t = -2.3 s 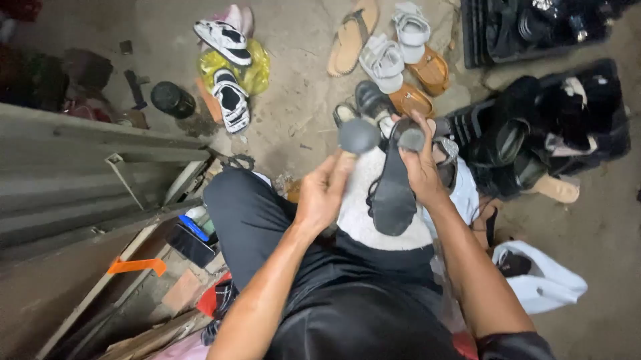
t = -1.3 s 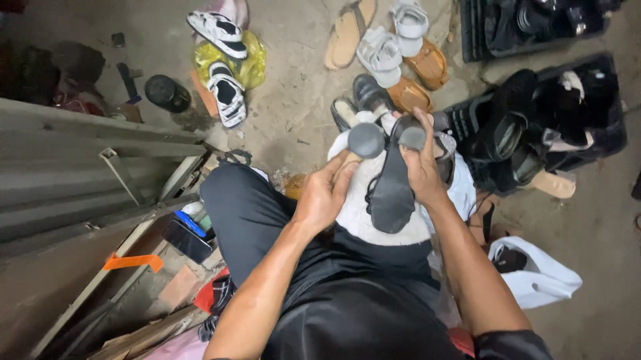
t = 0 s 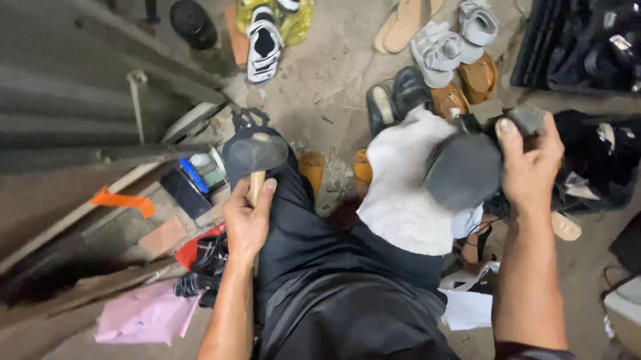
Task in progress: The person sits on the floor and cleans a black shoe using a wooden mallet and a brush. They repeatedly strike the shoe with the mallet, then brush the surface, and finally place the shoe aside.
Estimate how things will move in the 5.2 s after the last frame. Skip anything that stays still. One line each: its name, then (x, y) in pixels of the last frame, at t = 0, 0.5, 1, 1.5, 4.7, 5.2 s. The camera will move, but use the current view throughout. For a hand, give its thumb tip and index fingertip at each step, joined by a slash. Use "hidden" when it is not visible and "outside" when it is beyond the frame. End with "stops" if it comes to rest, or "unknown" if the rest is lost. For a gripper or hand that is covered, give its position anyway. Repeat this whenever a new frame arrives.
rubber mallet with wooden handle: (256, 168) (241, 157) (263, 161) (254, 173) (211, 270) (198, 293)
black strappy heeled sandal: (476, 160) (464, 181) (476, 176) (494, 166) (330, 94) (330, 94)
black heeled sandal with ankle strap: hidden hidden hidden hidden (241, 264) (225, 280)
left hand: (270, 183)/(269, 185) (251, 173)/(256, 173) (271, 175)/(271, 192) (267, 187)/(269, 189) (224, 265)/(223, 272) (213, 284)/(216, 291)
right hand: (507, 121)/(512, 120) (465, 199)/(459, 201) (480, 200)/(460, 194) (501, 197)/(488, 192) unknown

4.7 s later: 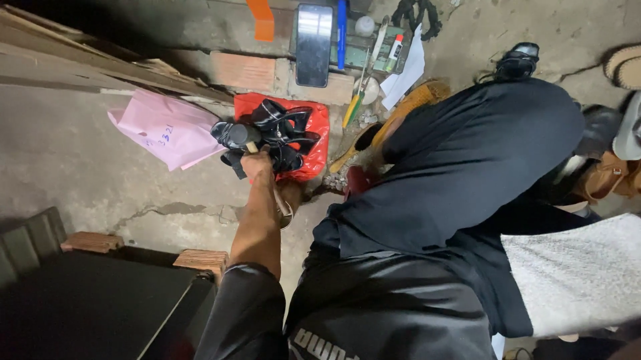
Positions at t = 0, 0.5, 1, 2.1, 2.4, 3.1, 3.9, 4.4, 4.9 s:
rubber mallet with wooden handle: (247, 142) (230, 159) (272, 154) (611, 226) outside outside outside outside outside
black heeled sandal with ankle strap: (277, 158) (261, 165) (308, 150) outside outside outside outside outside outside
left hand: (263, 147)/(255, 152) (250, 162)/(245, 168) (306, 162)/(298, 182) (606, 249)/(584, 252) outside/(613, 303) outside (640, 306)/outside outside outside

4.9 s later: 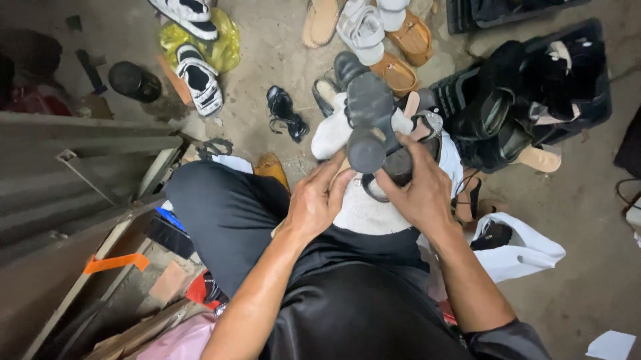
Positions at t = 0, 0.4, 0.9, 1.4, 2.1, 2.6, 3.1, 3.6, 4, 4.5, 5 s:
rubber mallet with wooden handle: (362, 156) (343, 145) (340, 155) (342, 152) (319, 137) (336, 154) (312, 133) (331, 147) (337, 157) (329, 162) (340, 170)
black heeled sandal with ankle strap: (380, 127) (385, 137) (392, 153) (395, 166) (397, 172) (406, 162) (399, 156) (390, 152) (386, 157) (383, 152) (377, 158)
left hand: (352, 174)/(347, 151) (341, 170)/(338, 150) (325, 177)/(329, 161) (331, 171)/(332, 167) (320, 165)/(320, 167) (328, 175)/(326, 158) (313, 159)/(323, 156) (327, 169)/(326, 153) (327, 176)/(329, 162) (318, 187)/(326, 178) (326, 189)/(329, 187)
right hand: (374, 175)/(396, 135) (382, 178)/(405, 144) (389, 189)/(407, 153) (399, 199)/(412, 165) (413, 209)/(414, 171) (429, 164)/(460, 152) (428, 152)/(443, 144) (422, 134)/(438, 129) (409, 124)/(416, 119) (399, 121)/(403, 103) (380, 122)/(382, 97)

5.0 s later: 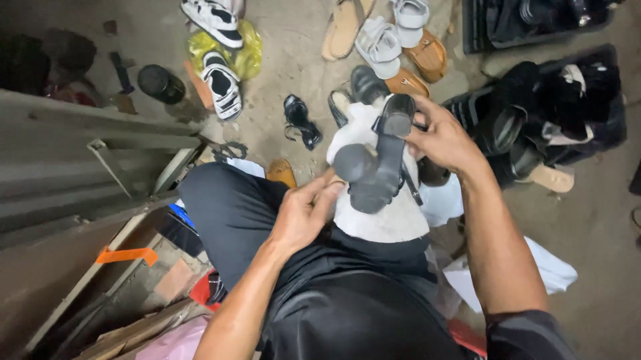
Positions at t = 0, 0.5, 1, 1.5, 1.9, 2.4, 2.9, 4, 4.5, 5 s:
rubber mallet with wooden handle: (350, 167) (348, 164) (326, 134) (357, 146) (334, 131) (339, 121) (344, 119) (350, 151) (346, 133) (363, 131)
black heeled sandal with ankle strap: (387, 157) (383, 155) (390, 155) (392, 156) (386, 153) (387, 153) (387, 154) (389, 155) (385, 128) (384, 147)
left hand: (335, 184)/(338, 183) (339, 183)/(339, 164) (327, 166)/(333, 151) (345, 167)/(344, 148) (333, 163)/(329, 143) (337, 153)/(333, 135) (342, 149)/(339, 129) (338, 172)/(338, 155) (332, 158)/(328, 134) (352, 153)/(348, 133)
right hand: (391, 121)/(393, 98) (398, 129)/(399, 86) (402, 119)/(394, 91) (405, 127)/(404, 93) (397, 117)/(395, 91) (400, 115)/(396, 90) (405, 117)/(402, 92) (395, 114)/(406, 85) (408, 132)/(444, 108) (382, 161)/(416, 127)

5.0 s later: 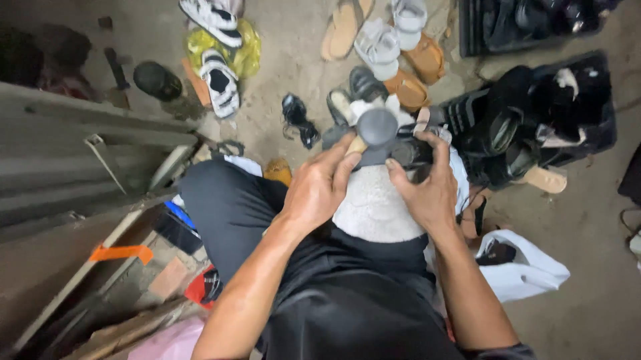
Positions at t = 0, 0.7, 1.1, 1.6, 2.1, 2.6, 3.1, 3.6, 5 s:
rubber mallet with wooden handle: (371, 134) (375, 133) (366, 118) (367, 135) (364, 152) (359, 153) (363, 158) (354, 150) (376, 107)
black heeled sandal with ankle strap: (389, 151) (383, 156) (379, 153) (388, 149) (388, 131) (391, 130) (388, 132) (398, 144) (400, 156)
left hand: (359, 155)/(355, 135) (361, 158)/(358, 135) (359, 160)/(357, 135) (358, 169)/(350, 142) (352, 178)/(348, 156) (350, 182)/(344, 160) (355, 181)/(350, 160) (347, 176)/(343, 155) (356, 134)/(355, 111)
right hand: (387, 165)/(421, 132) (387, 164)/(417, 136) (386, 170)/(415, 138) (391, 177)/(421, 162) (388, 174)/(424, 166) (385, 172)/(419, 142) (383, 175)/(411, 150) (397, 185)/(420, 152) (402, 192)/(419, 154)

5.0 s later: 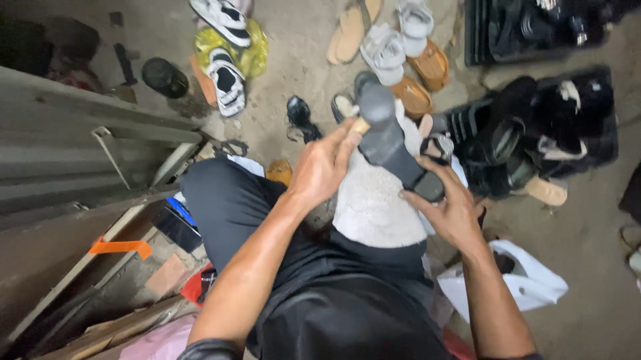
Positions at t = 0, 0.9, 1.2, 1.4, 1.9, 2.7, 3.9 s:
rubber mallet with wooden handle: (372, 111) (368, 122) (360, 118) (351, 127) (325, 127) (355, 155) (385, 189)
black heeled sandal with ankle strap: (397, 160) (400, 176) (402, 175) (395, 174) (399, 162) (395, 150) (404, 135)
left hand: (353, 138)/(352, 116) (353, 143)/(354, 127) (344, 138)/(345, 125) (334, 144)/(338, 132) (319, 154)/(320, 137) (341, 180)/(337, 160) (357, 215)/(354, 188)
right hand: (399, 195)/(416, 157) (405, 213)/(421, 175) (406, 212)/(420, 174) (403, 214)/(418, 178) (400, 206)/(422, 171) (391, 191)/(417, 161) (416, 192)/(429, 159)

